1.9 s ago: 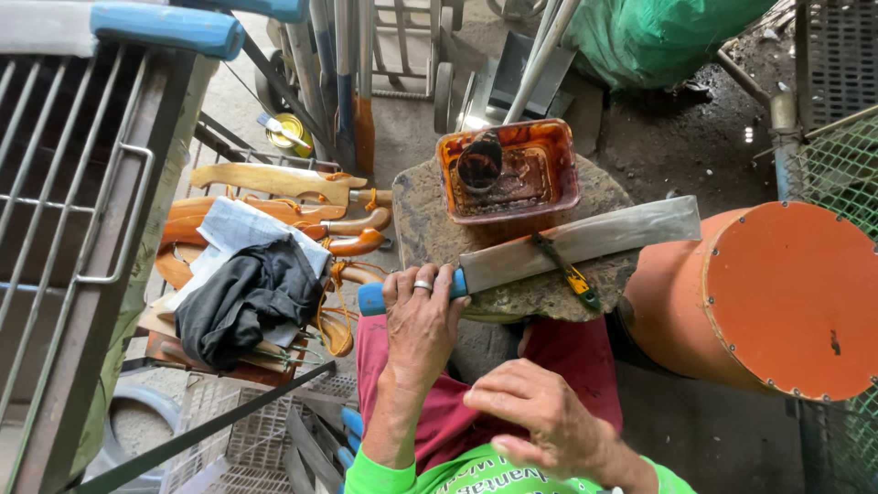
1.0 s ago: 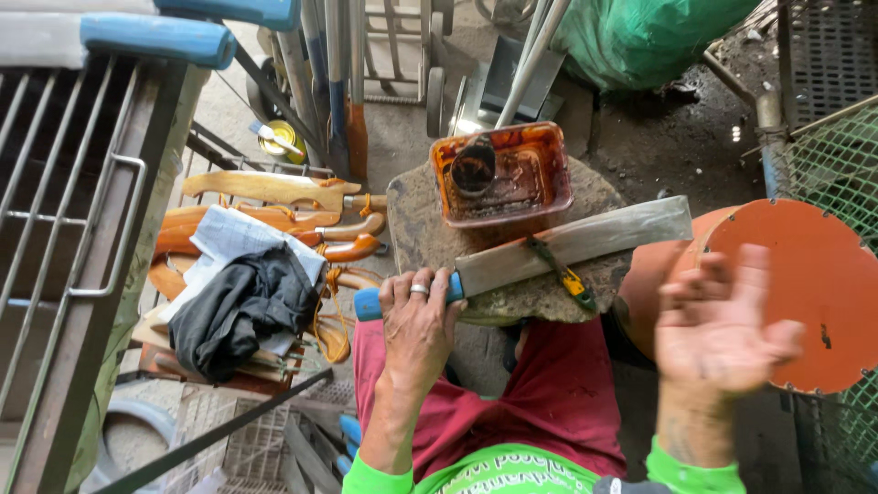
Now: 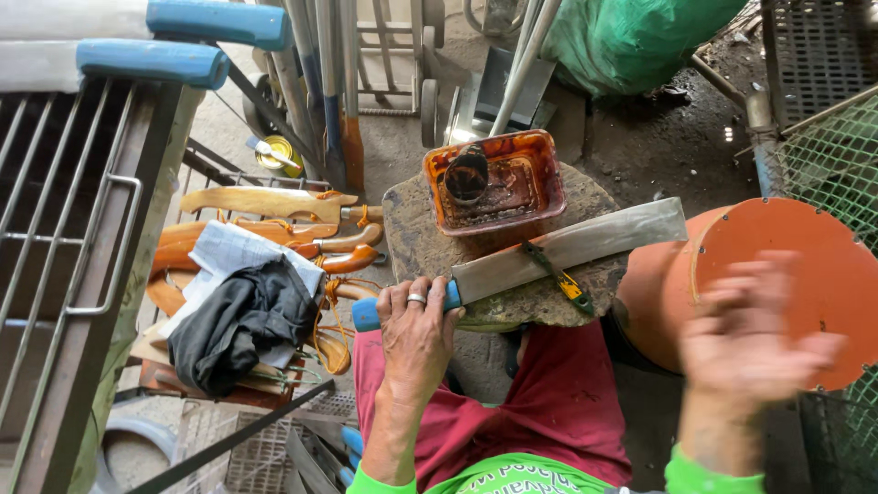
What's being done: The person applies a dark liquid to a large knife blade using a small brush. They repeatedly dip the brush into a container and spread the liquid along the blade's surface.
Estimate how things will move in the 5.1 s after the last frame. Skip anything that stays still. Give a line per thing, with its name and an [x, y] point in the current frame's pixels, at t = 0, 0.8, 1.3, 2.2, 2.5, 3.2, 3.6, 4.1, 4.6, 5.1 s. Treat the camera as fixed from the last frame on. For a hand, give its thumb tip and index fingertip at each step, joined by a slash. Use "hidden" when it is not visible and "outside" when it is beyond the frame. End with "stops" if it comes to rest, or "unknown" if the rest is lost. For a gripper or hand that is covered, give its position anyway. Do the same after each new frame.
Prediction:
right hand: [831, 329]/[769, 271] outside/[413, 448] [573, 318]/[596, 279] [568, 311]/[577, 279] [567, 311]/[574, 277] [564, 310]/[573, 278] [560, 310]/[568, 277] stops

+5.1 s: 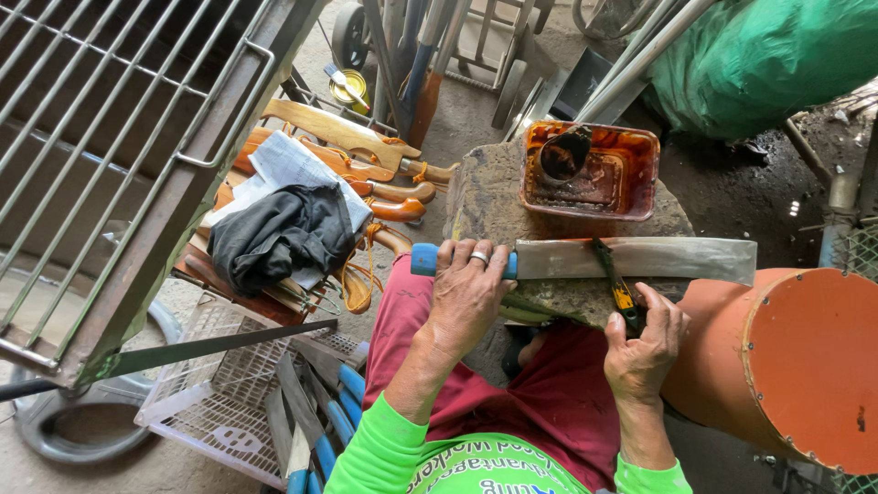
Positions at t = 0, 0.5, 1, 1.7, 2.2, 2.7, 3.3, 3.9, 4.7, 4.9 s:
small brush with yellow and green handle: [619, 290] [619, 290] [619, 290] [617, 292] [634, 300] [575, 306] [584, 276] [547, 305] [730, 302] [660, 301]
left hand: [511, 283]/[505, 245] [512, 284]/[506, 247] [509, 286]/[505, 248] [511, 285]/[506, 245] [511, 284]/[505, 246] [512, 284]/[506, 244] [508, 285]/[502, 245] [499, 287]/[497, 249] [490, 293]/[486, 252] [488, 292]/[485, 252]
right hand: [616, 315]/[639, 286] [615, 317]/[644, 289] [616, 317]/[645, 287] [622, 312]/[633, 290] [634, 316]/[647, 296] [587, 318]/[592, 297] [579, 290]/[585, 265] [558, 318]/[560, 294] [726, 318]/[734, 295] [678, 319]/[680, 297]

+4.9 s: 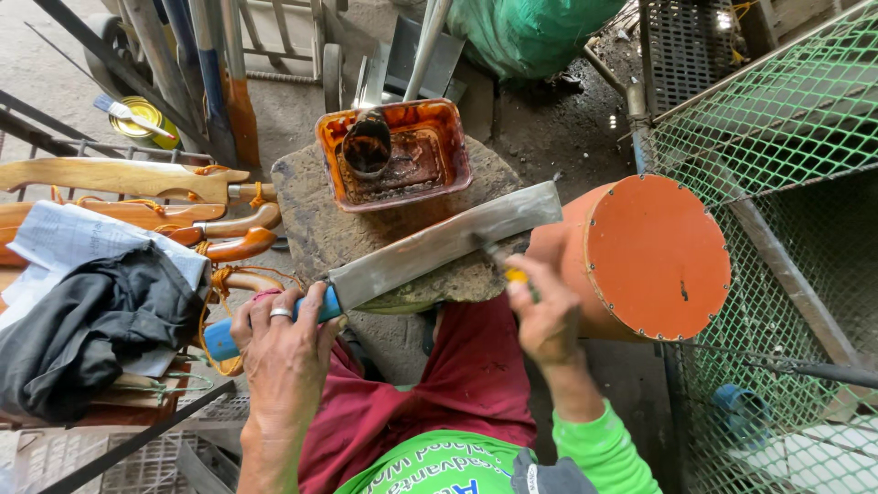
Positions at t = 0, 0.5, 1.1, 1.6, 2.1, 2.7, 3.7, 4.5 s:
small brush with yellow and green handle: [506, 266] [508, 249] [523, 249] [570, 223] [569, 223] [575, 239] [548, 261] [372, 313]
right hand: [522, 280]/[518, 259] [519, 267]/[514, 242] [526, 255]/[522, 234] [569, 229]/[570, 207] [573, 232]/[571, 211] [567, 260]/[568, 239] [551, 271]/[545, 246] [385, 332]/[371, 307]

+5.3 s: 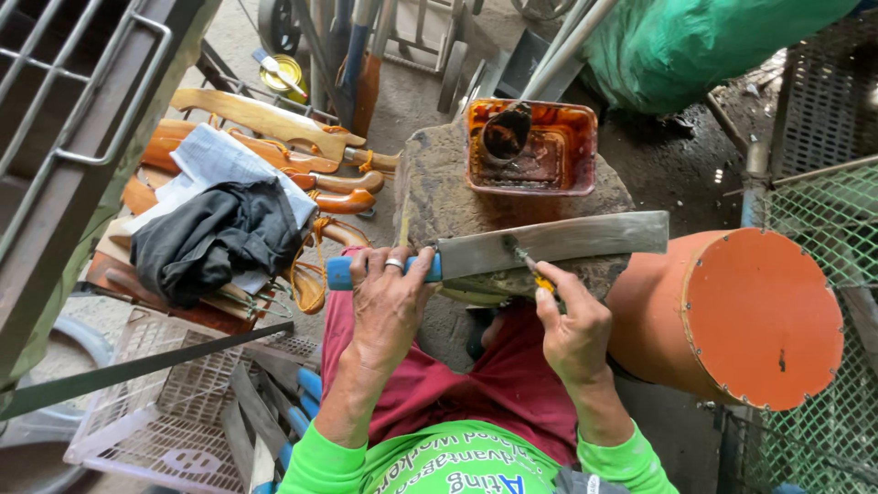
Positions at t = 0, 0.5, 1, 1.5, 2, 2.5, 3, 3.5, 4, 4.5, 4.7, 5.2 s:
small brush with yellow and green handle: [538, 274] [579, 289] [579, 313] [580, 318] [579, 324] [573, 322] [571, 321] [577, 324] [541, 309] [491, 303] [507, 286] [555, 285]
left hand: [432, 288]/[429, 250] [435, 285]/[431, 248] [435, 286]/[430, 250] [435, 286]/[430, 250] [437, 286]/[431, 251] [441, 289]/[435, 251] [436, 292]/[431, 249] [565, 396]/[570, 321] [444, 294]/[423, 250] [436, 285]/[425, 248] stops
right hand: [534, 289]/[532, 265] [587, 303]/[586, 279] [586, 325]/[586, 302] [586, 331]/[587, 308] [585, 336]/[585, 313] [579, 337]/[581, 313] [576, 335]/[578, 310] [577, 332]/[579, 309] [551, 328]/[550, 302] [504, 316]/[498, 292] [517, 304]/[510, 281] [563, 289]/[554, 270]

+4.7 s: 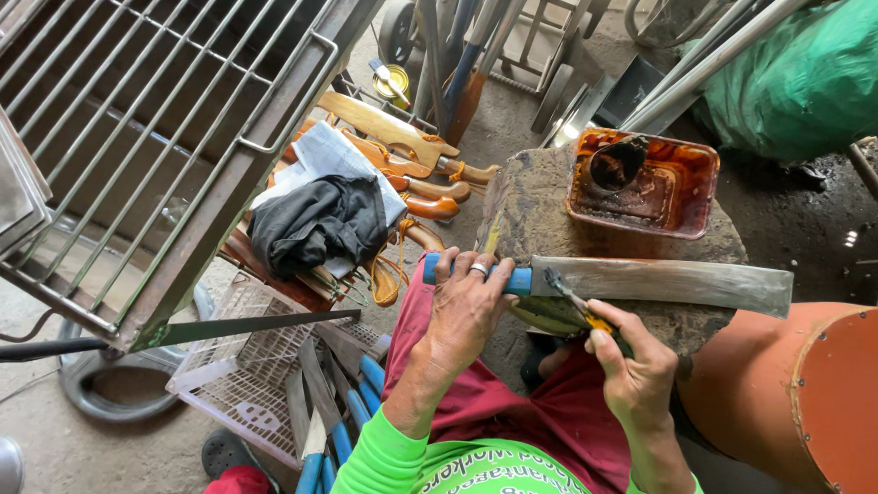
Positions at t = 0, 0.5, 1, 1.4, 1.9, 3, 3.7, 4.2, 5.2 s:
small brush with yellow and green handle: [587, 313] [640, 321] [555, 314] [569, 315] [600, 317] [814, 337] [802, 336] [813, 312] [796, 329]
left hand: [512, 299]/[509, 260] [506, 299]/[504, 259] [503, 302]/[501, 261] [487, 277]/[478, 235] [531, 307]/[521, 260] [509, 302]/[512, 264] stops
right hand: [594, 333]/[591, 308] [647, 327]/[640, 306] [577, 335]/[572, 310] [584, 330]/[576, 303] [612, 337]/[609, 314] [802, 345]/[807, 325] [789, 348]/[791, 321] [812, 319]/[819, 298] [797, 335]/[798, 312]

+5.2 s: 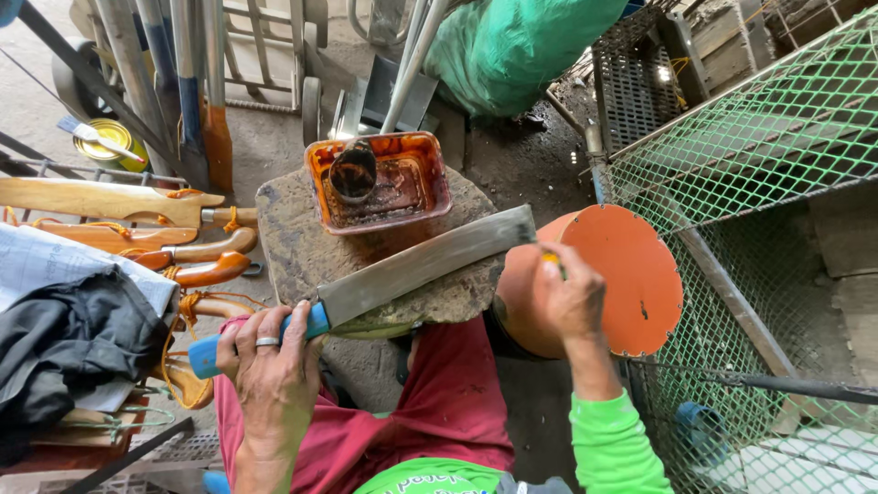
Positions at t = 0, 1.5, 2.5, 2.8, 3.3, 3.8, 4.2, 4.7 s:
small brush with yellow and green handle: [546, 254] [420, 293] [448, 294] [441, 292] [442, 297] [445, 294] [439, 297] [435, 287]
right hand: [548, 258]/[543, 240] [433, 310]/[423, 286] [459, 314]/[452, 286] [452, 312]/[447, 282] [452, 316]/[446, 290] [452, 312]/[447, 285] [452, 311]/[446, 285] [448, 303]/[444, 277]

